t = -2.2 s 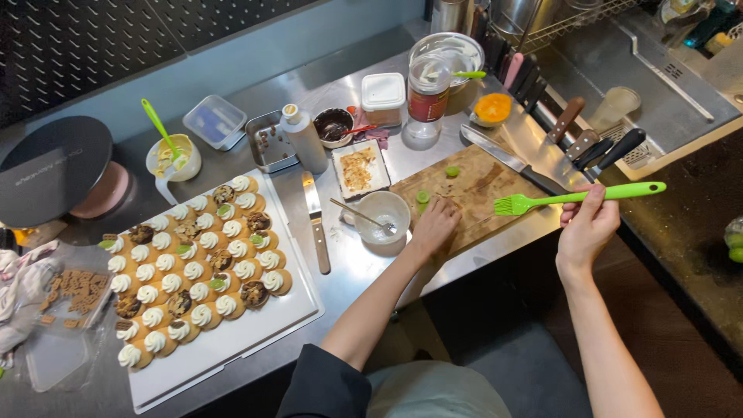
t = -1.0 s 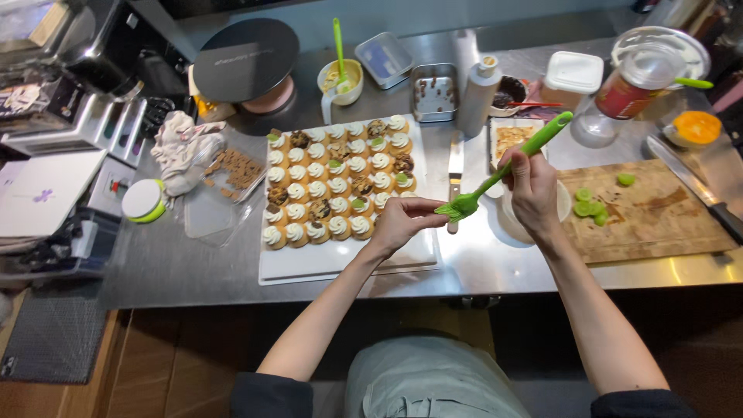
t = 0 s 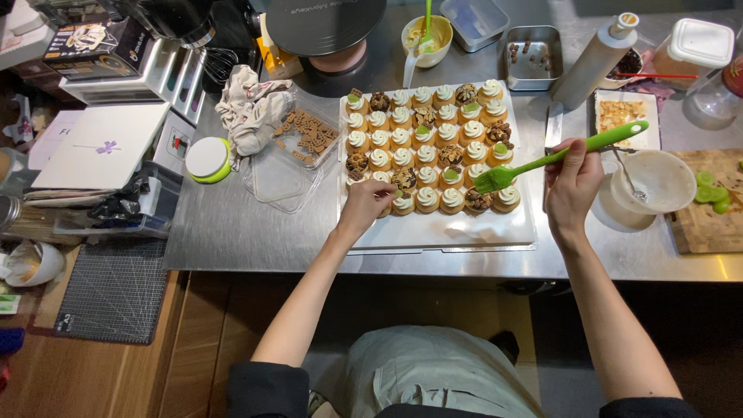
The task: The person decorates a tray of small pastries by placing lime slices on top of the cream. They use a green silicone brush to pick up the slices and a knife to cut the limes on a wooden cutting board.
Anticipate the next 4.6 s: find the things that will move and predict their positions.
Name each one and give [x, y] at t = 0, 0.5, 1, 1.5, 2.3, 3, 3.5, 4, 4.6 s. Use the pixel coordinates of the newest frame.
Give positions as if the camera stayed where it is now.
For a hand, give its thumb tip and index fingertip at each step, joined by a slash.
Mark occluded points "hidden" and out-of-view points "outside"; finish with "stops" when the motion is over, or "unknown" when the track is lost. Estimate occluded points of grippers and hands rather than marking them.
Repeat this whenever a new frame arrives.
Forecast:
green silicone brush: [560, 156] [593, 163] [717, 187] outside outside outside outside [636, 96] [533, 97]
green fruit slice: [394, 194] [398, 200] [404, 206] stops
green fruit slice: hidden hidden hidden hidden hidden hidden [710, 163] [548, 132] [460, 143]
left hand: [396, 199]/[397, 189] [404, 203]/[404, 201] [538, 183]/[540, 158] [685, 212]/[704, 205] [685, 225]/[697, 203] [668, 209]/[672, 209] [688, 172]/[671, 158] [540, 145]/[532, 129] [465, 159]/[457, 141]
right hand: [581, 139]/[555, 150] [621, 147]/[589, 155] outside/[715, 182] outside outside outside outside [655, 76]/[623, 92] [544, 75]/[527, 93]

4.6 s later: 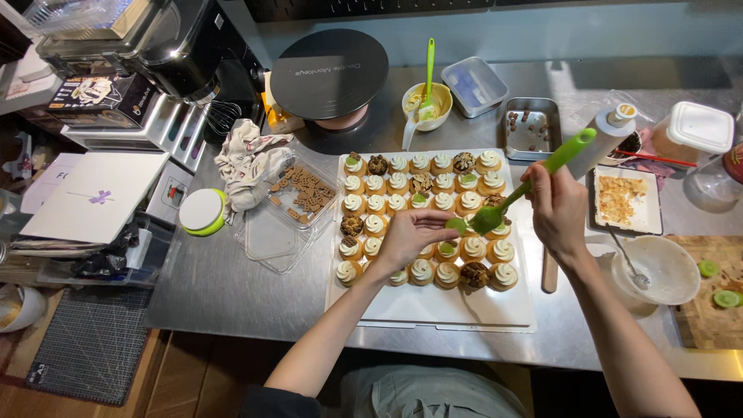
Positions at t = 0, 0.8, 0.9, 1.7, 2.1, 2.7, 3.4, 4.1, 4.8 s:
green silicone brush: [532, 182] [592, 200] [600, 203] [618, 207] [704, 231] outside outside outside [591, 216]
green fruit slice: [456, 225] [404, 156] [413, 156] [425, 163] [419, 164] stops
green fruit slice: hidden hidden hidden hidden hidden hidden hidden [629, 238] [498, 235]
left hand: [461, 237]/[454, 215] [408, 159]/[404, 154] [417, 160]/[414, 154] [429, 167]/[428, 157] [434, 156]/[426, 136] [665, 236]/[666, 225] [742, 272]/[728, 258] [629, 248]/[622, 227] [494, 242]/[492, 222]
right hand: [542, 163]/[526, 177] [619, 188]/[594, 197] [627, 192]/[603, 199] [648, 197]/[621, 203] outside/[709, 230] outside outside outside [612, 198]/[589, 210]

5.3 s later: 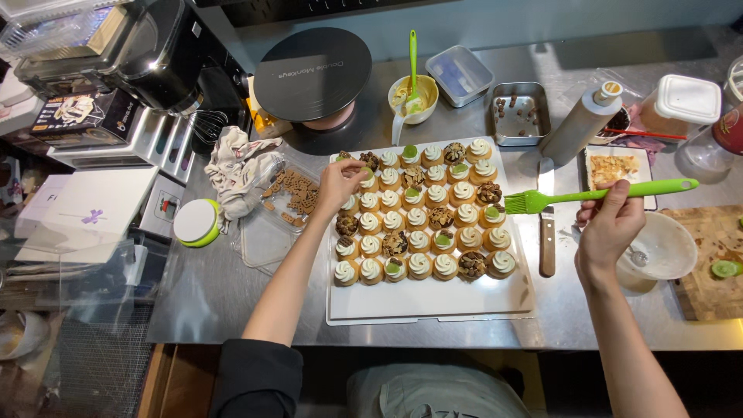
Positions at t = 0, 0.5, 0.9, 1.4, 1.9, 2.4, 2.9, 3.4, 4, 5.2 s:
green silicone brush: [599, 194] [611, 200] [614, 199] [612, 194] [656, 196] outside outside outside [707, 196] [556, 213]
green fruit slice: [367, 172] [387, 167] [397, 169] [369, 177] stops
green fruit slice: hidden hidden hidden hidden hidden hidden hidden [709, 242] [601, 225] [433, 232]
left hand: [370, 172]/[368, 167] [389, 169]/[385, 163] [402, 171]/[397, 165] [374, 179]/[371, 173] [372, 182]/[369, 170] [605, 207]/[603, 195] [679, 272]/[708, 269] [709, 244]/[692, 224] [603, 240]/[593, 219] [436, 241]/[433, 222]
right hand: [626, 182]/[603, 192] [639, 189]/[615, 195] [641, 188]/[617, 194] [638, 183]/[615, 190] [690, 187]/[662, 193] outside outside outside [738, 179]/[695, 193] [570, 195]/[552, 208]

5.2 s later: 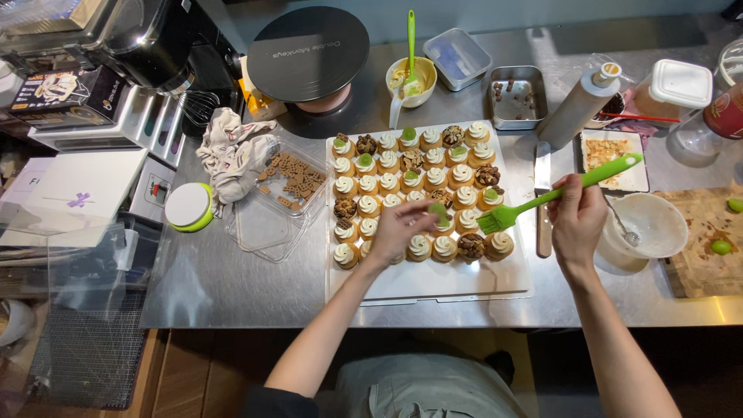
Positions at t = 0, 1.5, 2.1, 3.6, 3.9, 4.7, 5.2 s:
green silicone brush: [560, 192] [673, 231] outside outside [708, 185] [628, 220] [646, 234]
green fruit slice: [438, 211] hidden [342, 188] stops
green fruit slice: [735, 204] [735, 204] [735, 204] [647, 216] [594, 223] [525, 251] [407, 239]
left hand: [440, 221]/[437, 202] [392, 157]/[390, 139] [708, 235]/[700, 218] [652, 223]/[640, 207] [596, 235]/[586, 214] [526, 261]/[518, 243] [409, 247]/[400, 231]
right hand: [575, 173]/[555, 187] [678, 217]/[677, 232] outside outside [709, 171]/[692, 181] [646, 202]/[624, 215] [682, 230]/[652, 231]

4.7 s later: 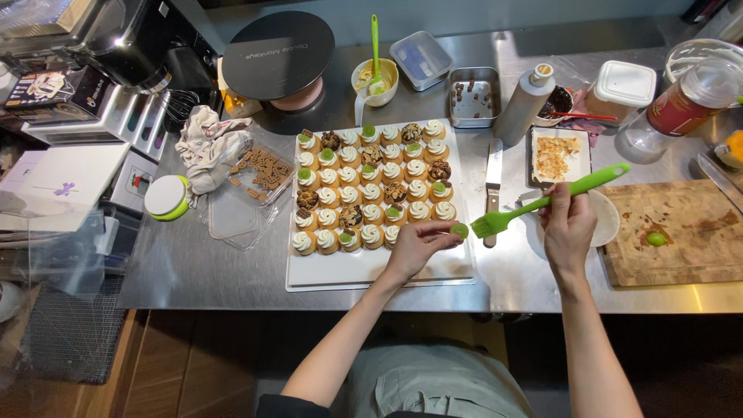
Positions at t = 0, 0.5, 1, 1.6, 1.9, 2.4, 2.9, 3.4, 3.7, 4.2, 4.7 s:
green silicone brush: [549, 200] [564, 214] [544, 220] [543, 226] [543, 225] [544, 227] [543, 228] [556, 236] [555, 236] [585, 244] [609, 229]
green fruit slice: [460, 230] [354, 219] [334, 181] [317, 163] [324, 187] [327, 186] [348, 185] [350, 193] [351, 195] [345, 190] [345, 190]
left hand: [461, 239]/[457, 223] [356, 227]/[351, 212] [340, 186]/[336, 179] [324, 166]/[321, 160] [329, 188]/[327, 185] [333, 188]/[328, 183] [353, 188]/[352, 181] [356, 193]/[353, 188] [356, 194]/[354, 188] [333, 156]/[329, 142] [519, 175]/[524, 156]
right hand: [562, 182]/[547, 196] [599, 209]/[576, 212] [580, 216]/[561, 219] [583, 225]/[564, 227] [581, 225]/[562, 228] [582, 228]/[563, 230] [582, 228]/[562, 230] [596, 237]/[576, 239] [595, 237]/[573, 237] [626, 255]/[605, 250] [609, 236]/[597, 244]

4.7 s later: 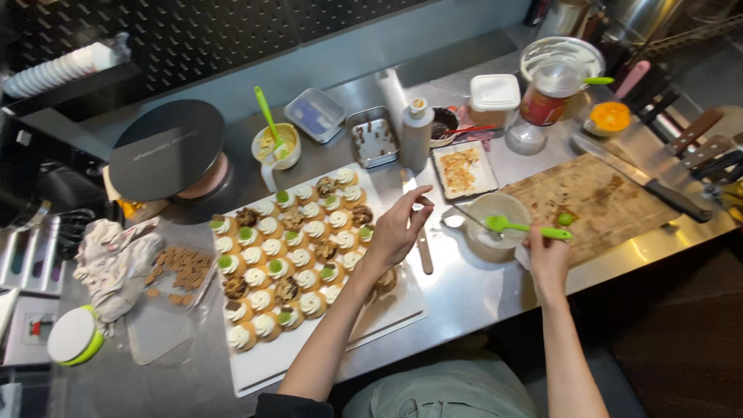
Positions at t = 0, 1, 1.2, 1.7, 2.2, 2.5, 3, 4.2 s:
left hand: [432, 207]/[431, 187] [565, 214]/[547, 191] [603, 221]/[582, 178] [701, 264]/[677, 236] outside outside outside [574, 209]/[564, 201]
right hand: [533, 230]/[527, 240] [646, 206]/[668, 180] [670, 196]/[709, 169] outside outside outside outside outside

